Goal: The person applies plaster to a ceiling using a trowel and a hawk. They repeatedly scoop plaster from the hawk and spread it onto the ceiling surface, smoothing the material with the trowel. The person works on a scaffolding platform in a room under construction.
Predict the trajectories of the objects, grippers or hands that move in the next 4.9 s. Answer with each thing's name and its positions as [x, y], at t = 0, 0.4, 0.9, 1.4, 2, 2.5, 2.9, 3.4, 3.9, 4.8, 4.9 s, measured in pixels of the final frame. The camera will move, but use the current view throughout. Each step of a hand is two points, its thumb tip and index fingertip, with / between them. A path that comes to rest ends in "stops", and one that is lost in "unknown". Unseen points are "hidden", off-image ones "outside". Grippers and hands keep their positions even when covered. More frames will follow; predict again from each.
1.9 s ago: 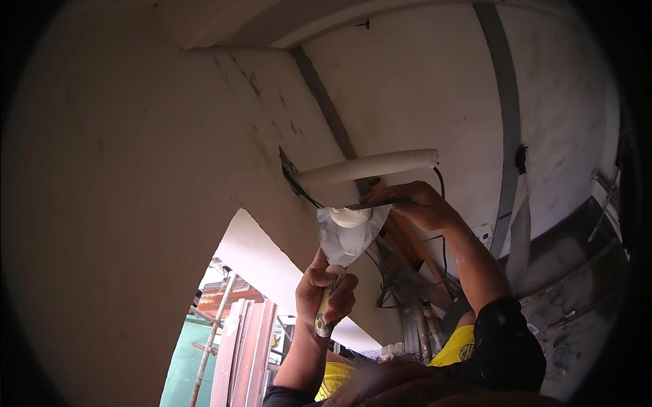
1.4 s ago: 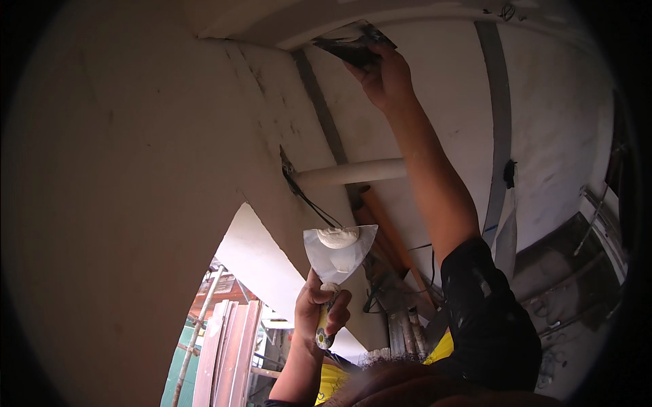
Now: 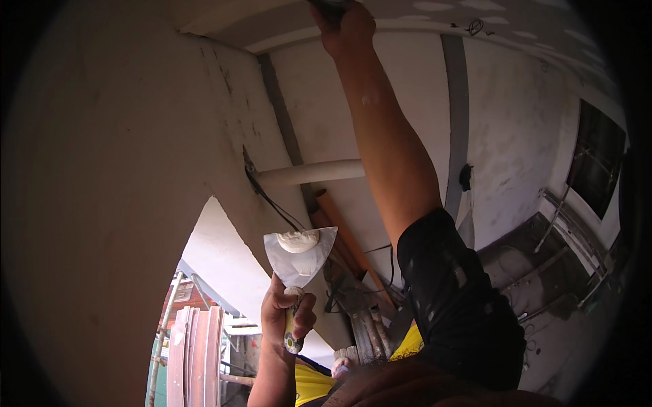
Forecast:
putty knife with yellow handle: [296, 275] [298, 274] [301, 274] [303, 278] [303, 280] [302, 273] [313, 274] [302, 275] [310, 284] [326, 300] [324, 299]
dark rectangular plastering blade: [331, 5] [331, 6] [284, 33] [211, 34] [285, 55] [371, 96] [362, 209] [373, 231] [332, 267] [347, 264] [348, 268]
left hand: [289, 298]/[293, 256] [291, 297]/[295, 256] [296, 297]/[299, 263] [300, 297]/[300, 265] [297, 299]/[302, 269] [295, 292]/[301, 256] [302, 297]/[310, 255] [305, 301]/[301, 266] [310, 290]/[307, 264] [308, 321]/[329, 287] [309, 321]/[327, 286]
right hand: outside outside [305, 23]/[292, 23] [237, 30]/[224, 28] outside [396, 98]/[384, 81] [369, 230]/[362, 202] [376, 250]/[371, 242] [349, 269]/[338, 260] [354, 274]/[343, 264] [352, 277]/[341, 266]

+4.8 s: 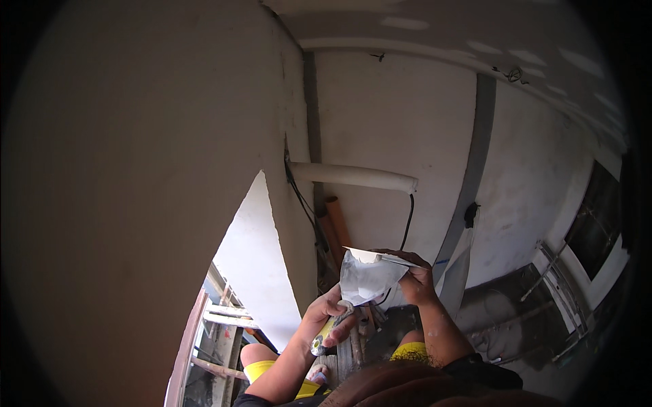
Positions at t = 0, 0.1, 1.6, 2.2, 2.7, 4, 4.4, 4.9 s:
putty knife with yellow handle: [362, 290] [360, 289] [336, 270] [332, 264] [326, 260] [346, 295] [356, 301] [354, 272]
dark rectangular plastering blade: [387, 257] [385, 263] [426, 167] [380, 271] [365, 290] hidden hidden hidden
left hand: [341, 309]/[364, 279] [343, 308]/[363, 277] [341, 291]/[338, 261] [343, 283]/[330, 254] [345, 276]/[322, 251] [346, 315]/[340, 283] [355, 319]/[349, 290] [358, 287]/[355, 262]
right hand: [390, 269]/[384, 257] [386, 272]/[379, 259] [446, 176]/[437, 163] [399, 271]/[388, 264] [387, 287]/[369, 281] outside outside outside

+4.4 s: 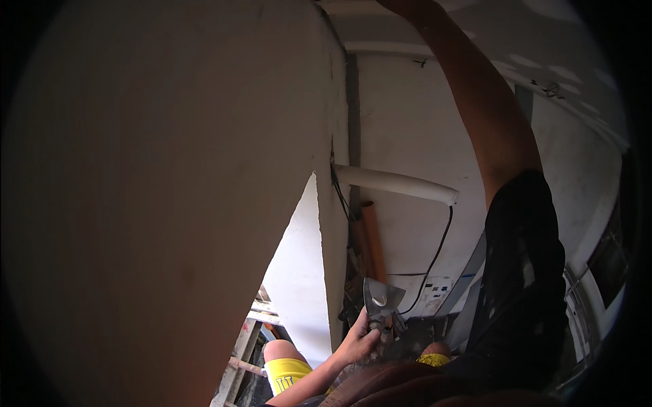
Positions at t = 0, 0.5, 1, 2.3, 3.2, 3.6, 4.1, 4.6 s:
putty knife with yellow handle: [381, 310] [384, 282] [381, 157] [383, 261] [377, 291] [380, 290] [383, 293] [385, 296]
dark rectangular plastering blade: hidden hidden hidden [429, 194] [395, 27] [347, 26] [369, 24] [379, 54]
left hand: [378, 329]/[376, 299] [386, 297]/[385, 273] [388, 169]/[387, 160] [373, 284]/[386, 245] [373, 306]/[382, 281] [375, 307]/[383, 281] [376, 311]/[384, 285] [380, 310]/[387, 289]
right hand: outside outside outside [439, 203]/[431, 191] [419, 54]/[413, 29] [378, 38]/[350, 18] [396, 44]/[383, 29] [404, 59]/[385, 47]

